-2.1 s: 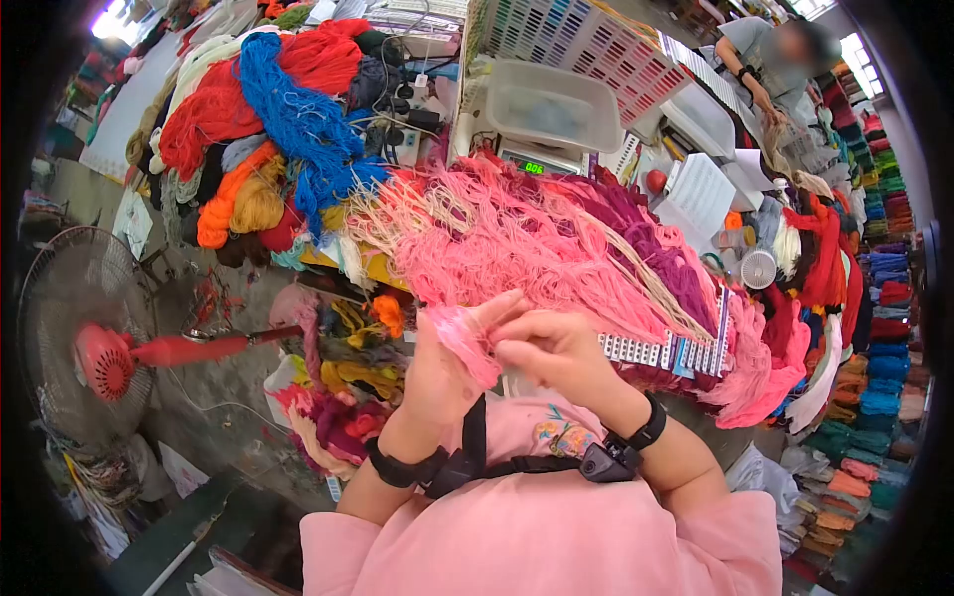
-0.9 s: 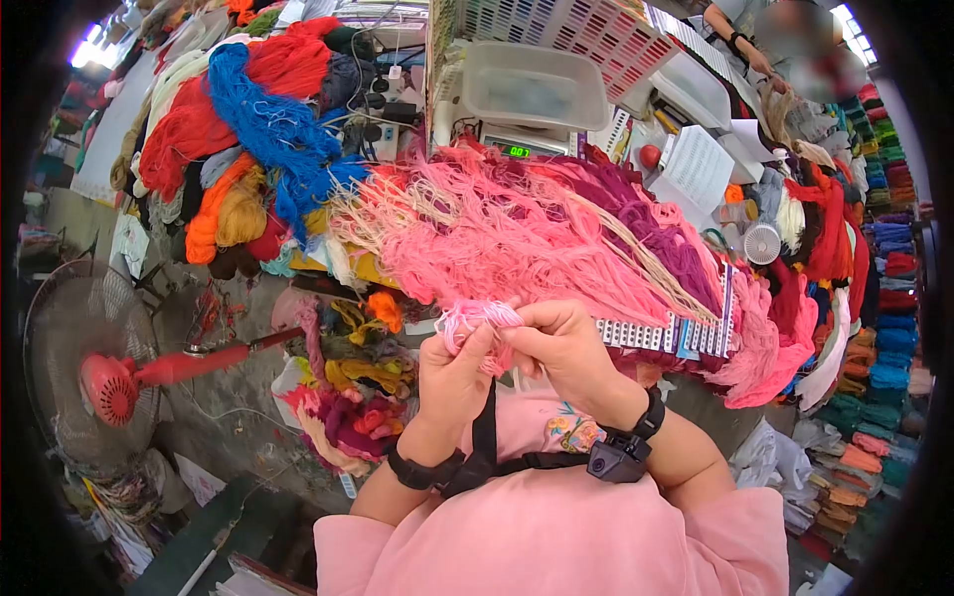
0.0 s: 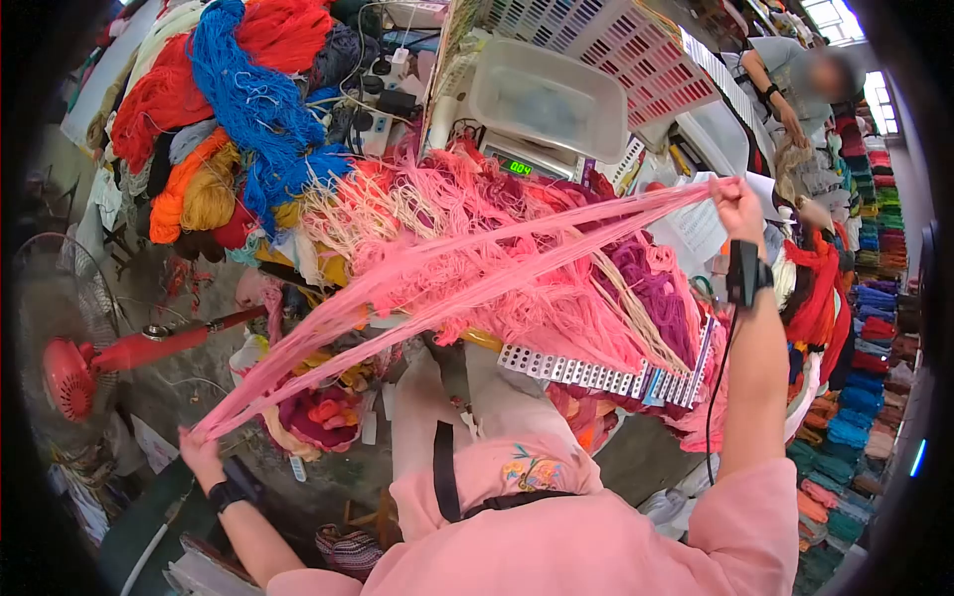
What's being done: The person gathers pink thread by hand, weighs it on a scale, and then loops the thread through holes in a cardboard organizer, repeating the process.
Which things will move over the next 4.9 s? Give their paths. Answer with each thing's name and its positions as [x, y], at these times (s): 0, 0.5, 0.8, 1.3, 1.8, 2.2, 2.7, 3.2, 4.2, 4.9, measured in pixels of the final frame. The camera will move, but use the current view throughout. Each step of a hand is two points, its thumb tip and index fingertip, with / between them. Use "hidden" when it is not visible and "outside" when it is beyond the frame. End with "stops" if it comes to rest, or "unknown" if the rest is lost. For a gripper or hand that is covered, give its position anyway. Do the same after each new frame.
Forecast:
small pink thread bundle: [626, 221] [655, 166] [656, 96] [559, 81] [564, 87] [564, 87] [564, 87] [554, 112] [522, 129] [319, 448]
pink thread bundle: [283, 372] [228, 450] [264, 415] [350, 354] [449, 300] [455, 309] [427, 290] [433, 272] [450, 261] [340, 436]
left hand: [181, 426]/[185, 435] [167, 463]/[172, 459] [242, 412]/[252, 403] [293, 373]/[312, 370] [439, 283]/[465, 278] [446, 288]/[478, 277] [424, 292]/[453, 285] [469, 263]/[480, 258] [489, 252]/[497, 252] [283, 386]/[304, 429]
right hand: [737, 174]/[737, 181] [723, 115]/[713, 124] [823, 35]/[810, 32] [577, 137]/[580, 137] [506, 280]/[500, 271] [475, 307]/[467, 304] [544, 222]/[535, 210] [517, 210]/[507, 206] [531, 256]/[516, 255] [440, 366]/[447, 368]

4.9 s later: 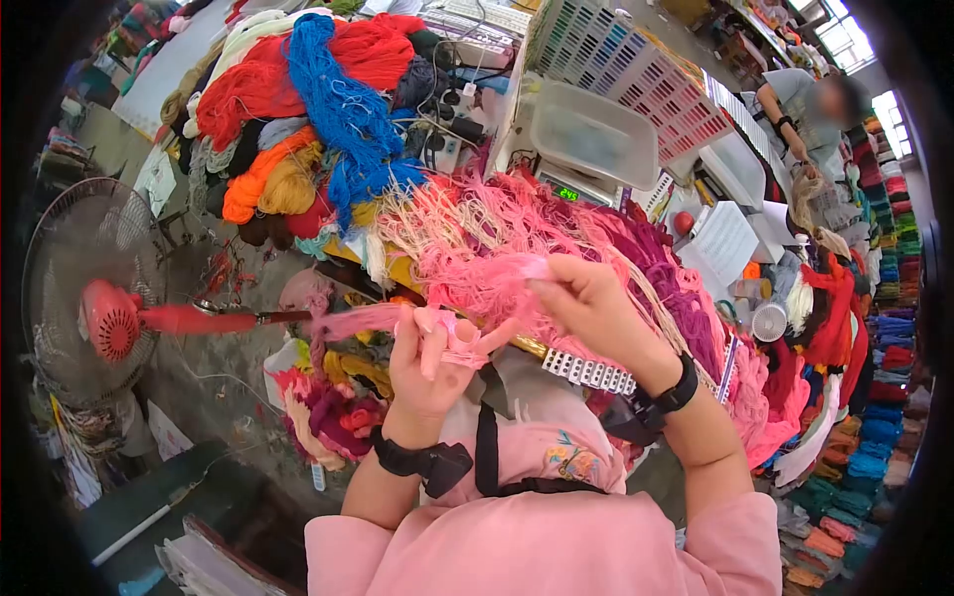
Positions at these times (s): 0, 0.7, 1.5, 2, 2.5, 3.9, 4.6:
small pink thread bundle: [484, 283] [460, 354] [655, 194] [653, 130] [606, 133] [622, 175] [622, 175]
pink thread bundle: [447, 346] [351, 396] [319, 412] [298, 424] [450, 312] [622, 363] hidden
left hand: [397, 305]/[422, 329] [406, 319]/[516, 309] [245, 467]/[233, 462] [310, 407]/[320, 414] [393, 319]/[418, 321] [653, 361]/[652, 364] [690, 393]/[689, 394]
right hand: [536, 291]/[538, 299] [489, 363]/[488, 351] [735, 131]/[727, 133] [783, 46]/[775, 44] [607, 192]/[608, 185] [754, 394]/[751, 391] [691, 403]/[701, 387]

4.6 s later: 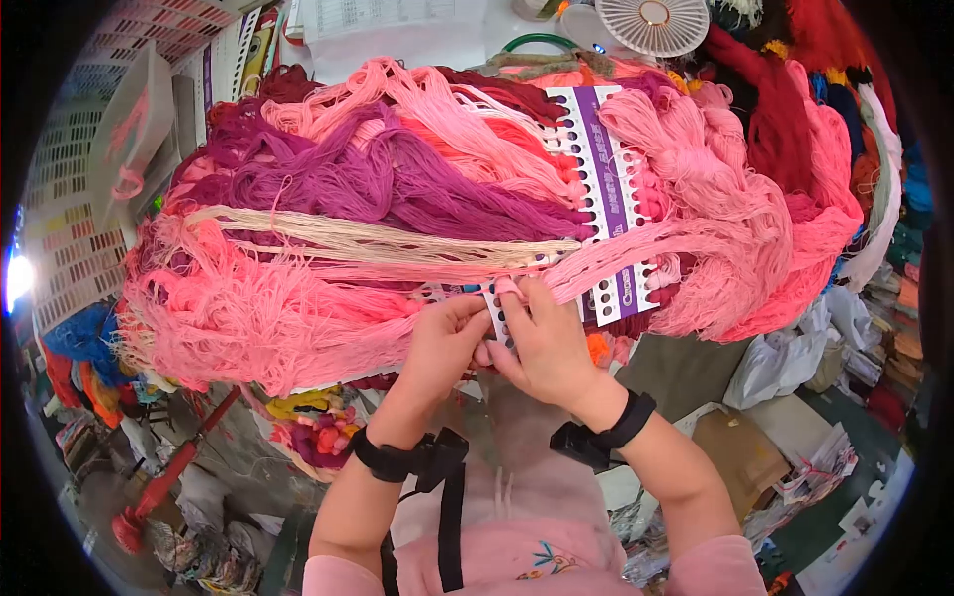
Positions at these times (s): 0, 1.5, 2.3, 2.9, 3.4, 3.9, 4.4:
pink thread bundle: [611, 256] [542, 264] [411, 303] [406, 335] [377, 292] stops
pink thread bundle: hidden hidden hidden hidden [386, 397] [534, 305] [688, 235]
white perforated thread organizer card: [510, 305] [513, 320] [531, 276] stops
left hand: [490, 313]/[502, 310] [486, 320]/[501, 318] [273, 329]/[274, 311] [319, 355]/[335, 359] [287, 367]/[328, 324] [205, 402]/[224, 402] [439, 337]/[446, 329]
right hand: [505, 339]/[508, 289] [525, 320]/[508, 309] [519, 312]/[507, 301] [504, 306]/[500, 275] [459, 368]/[450, 337] [791, 282]/[772, 253] [609, 277]/[605, 272]

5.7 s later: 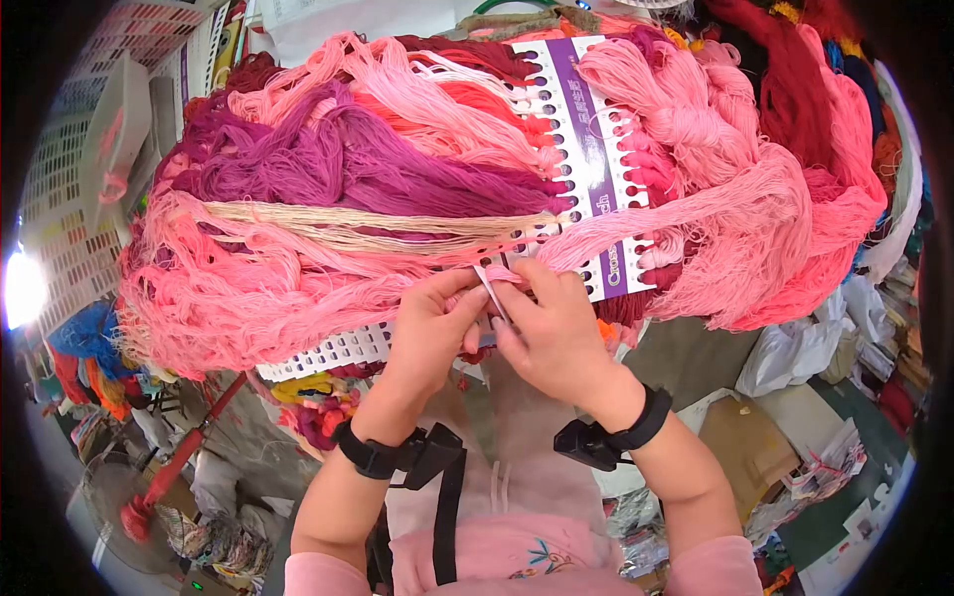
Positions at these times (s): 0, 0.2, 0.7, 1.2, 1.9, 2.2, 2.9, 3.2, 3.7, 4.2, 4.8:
pink thread bundle: [619, 228] [625, 223] [626, 226] [565, 234] [534, 240] [505, 247] [386, 281] [412, 294] [355, 278] [366, 258] [366, 258]
white perforated thread organizer card: [499, 291] [503, 287] [493, 295] [511, 307] [505, 312] [506, 317] [502, 312] [504, 305] [506, 293] [508, 281] [508, 281]
left hand: [483, 288]/[497, 283] [491, 287]/[499, 287] [438, 301]/[457, 287] [472, 282]/[484, 280] [490, 308]/[501, 306] [442, 282]/[459, 280] [449, 295]/[452, 266] [434, 291]/[433, 285] [190, 282]/[222, 256] [257, 309]/[423, 293] [422, 425]/[455, 405]
right hand: [502, 325]/[503, 281] [517, 313]/[508, 279] [518, 302]/[514, 266] [542, 286]/[529, 275] [504, 301]/[494, 274] [516, 290]/[515, 275] [508, 282]/[502, 269] [509, 280]/[499, 254] [495, 285]/[482, 258] [422, 402]/[406, 390] [462, 364]/[418, 325]

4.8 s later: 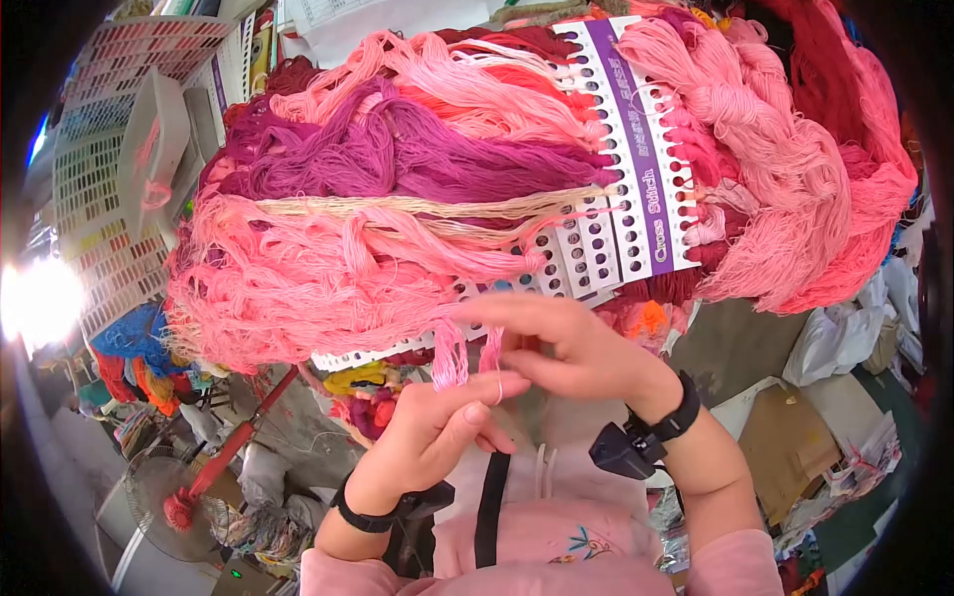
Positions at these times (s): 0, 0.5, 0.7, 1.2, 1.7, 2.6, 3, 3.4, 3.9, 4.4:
pink thread bundle: [455, 350] [417, 340] [448, 349] [753, 169] [685, 196] [678, 198] [661, 207] [628, 223] [482, 261] [481, 272]
white perforated thread organizer card: [559, 264] [559, 264] [559, 264] [559, 264] [575, 271] [583, 259] [599, 273] [595, 283] [582, 280] [577, 279]
left hand: [484, 403]/[515, 385] [362, 370]/[429, 346] [322, 355]/[444, 312] [330, 329]/[365, 327] [563, 282]/[567, 280] [544, 255]/[546, 253] [581, 261]/[590, 246] [581, 261]/[587, 270] [277, 288]/[264, 261] [422, 276]/[429, 280]
right hand: [522, 344]/[480, 306] [510, 391]/[488, 377] [503, 367]/[477, 332] unknown

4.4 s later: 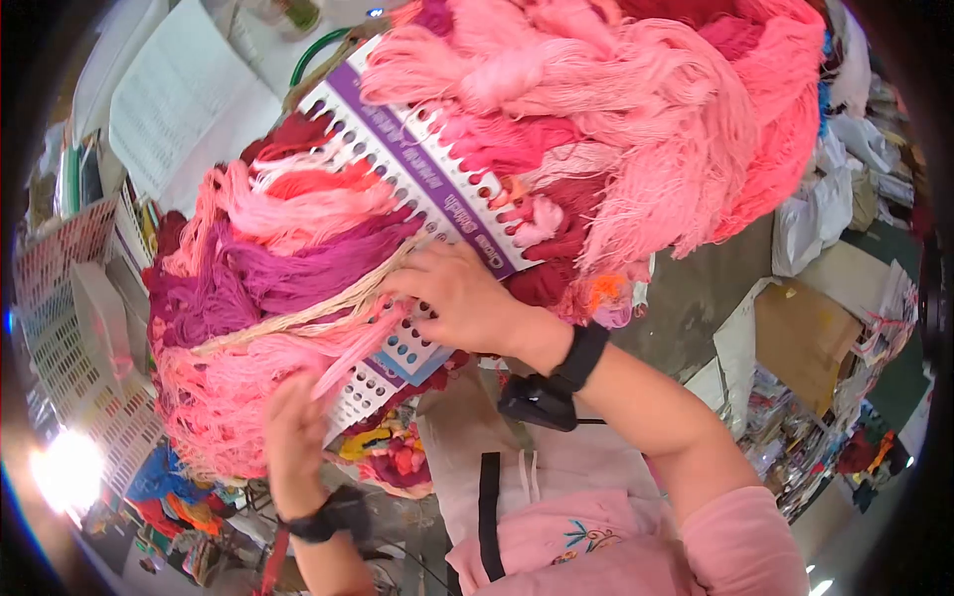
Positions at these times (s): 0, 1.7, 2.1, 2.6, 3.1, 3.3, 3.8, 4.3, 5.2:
thick pink thread skein: hidden outside outside outside outside outside outside outside [220, 593]
left hand: [302, 380]/[311, 380] outside outside outside outside [260, 593]/[258, 586] outside outside [211, 590]/[201, 574]
right hand: [418, 323]/[389, 291] outside outside outside outside outside outside outside [211, 593]/[213, 592]

